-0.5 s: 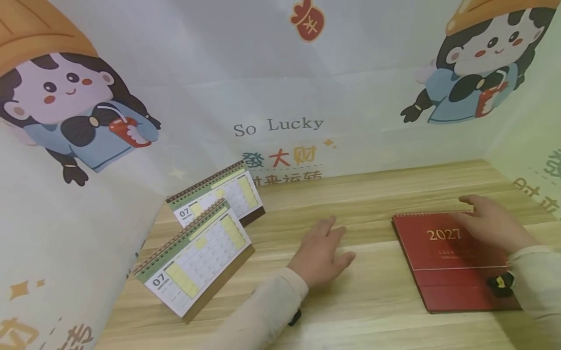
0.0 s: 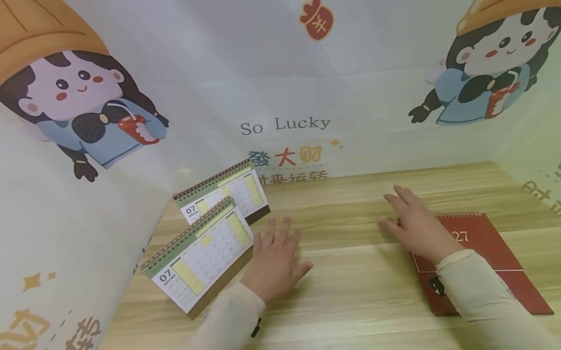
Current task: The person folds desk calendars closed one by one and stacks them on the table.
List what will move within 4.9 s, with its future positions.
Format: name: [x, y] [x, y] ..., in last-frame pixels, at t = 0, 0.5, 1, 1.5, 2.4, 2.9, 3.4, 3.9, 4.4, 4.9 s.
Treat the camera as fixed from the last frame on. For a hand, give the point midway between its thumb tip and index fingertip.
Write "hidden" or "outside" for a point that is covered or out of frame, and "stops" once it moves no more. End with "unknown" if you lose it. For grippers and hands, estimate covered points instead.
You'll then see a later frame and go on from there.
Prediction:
white desk calendar with tan cardboard base: [202, 258] [202, 258] [202, 258] [201, 257] [199, 258] [198, 258] [198, 257] [202, 254] [207, 252] [211, 250]
left hand: [298, 240] [245, 236] [150, 247] [164, 273] [172, 279] [173, 279] [172, 278] [171, 267] [171, 258] [173, 253]
right hand: [368, 206] [330, 215] [294, 212] [254, 215] [232, 220] [232, 221] [233, 222] [239, 225] [244, 229] [244, 232]

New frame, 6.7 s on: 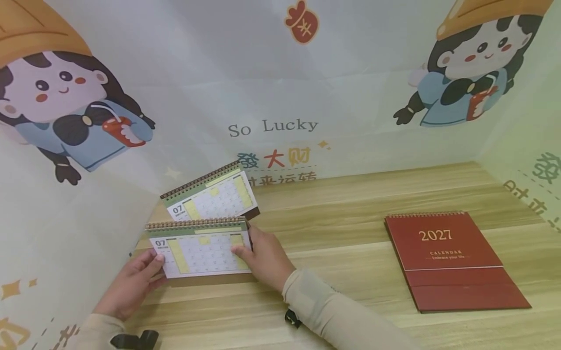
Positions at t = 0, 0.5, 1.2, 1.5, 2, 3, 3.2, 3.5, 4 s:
right hand: [232, 236] [233, 238] [233, 241] [233, 242] [233, 244] [240, 237] [235, 235] [228, 228] [220, 222]

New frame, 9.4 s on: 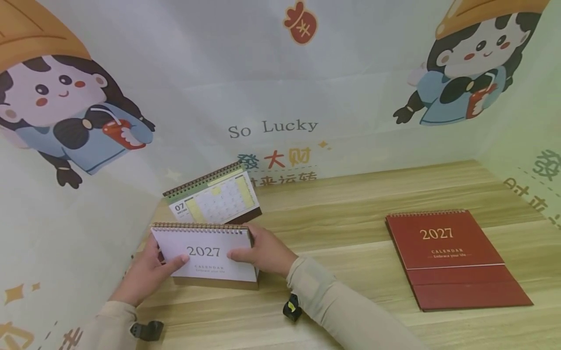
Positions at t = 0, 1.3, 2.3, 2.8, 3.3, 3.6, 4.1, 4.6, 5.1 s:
white desk calendar with tan cardboard base: [207, 255] [216, 240] [298, 247] [307, 250] [311, 254] [311, 259] stops
left hand: [182, 236] [182, 226] [257, 226] [267, 225] [271, 233] [270, 237] [270, 236] [292, 235] [291, 235]
right hand: [227, 239] [236, 216] [308, 211] [314, 217] [318, 222] [321, 223] [321, 218] [304, 224] unknown

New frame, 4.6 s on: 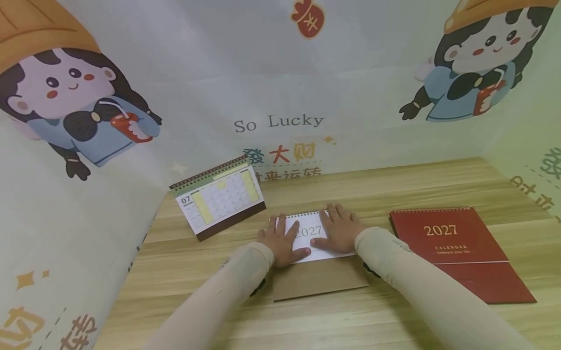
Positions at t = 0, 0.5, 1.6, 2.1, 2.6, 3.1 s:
left hand: [296, 230] [295, 230] [294, 230] [267, 238] [267, 237] [267, 230]

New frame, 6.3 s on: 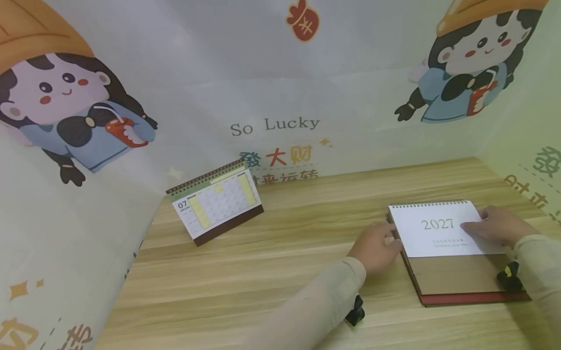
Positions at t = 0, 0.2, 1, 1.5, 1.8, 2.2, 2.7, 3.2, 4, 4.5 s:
left hand: [382, 229] [361, 220] [221, 210] [168, 204] [178, 202] [182, 201] [181, 204] [182, 206] [187, 200] [186, 198]

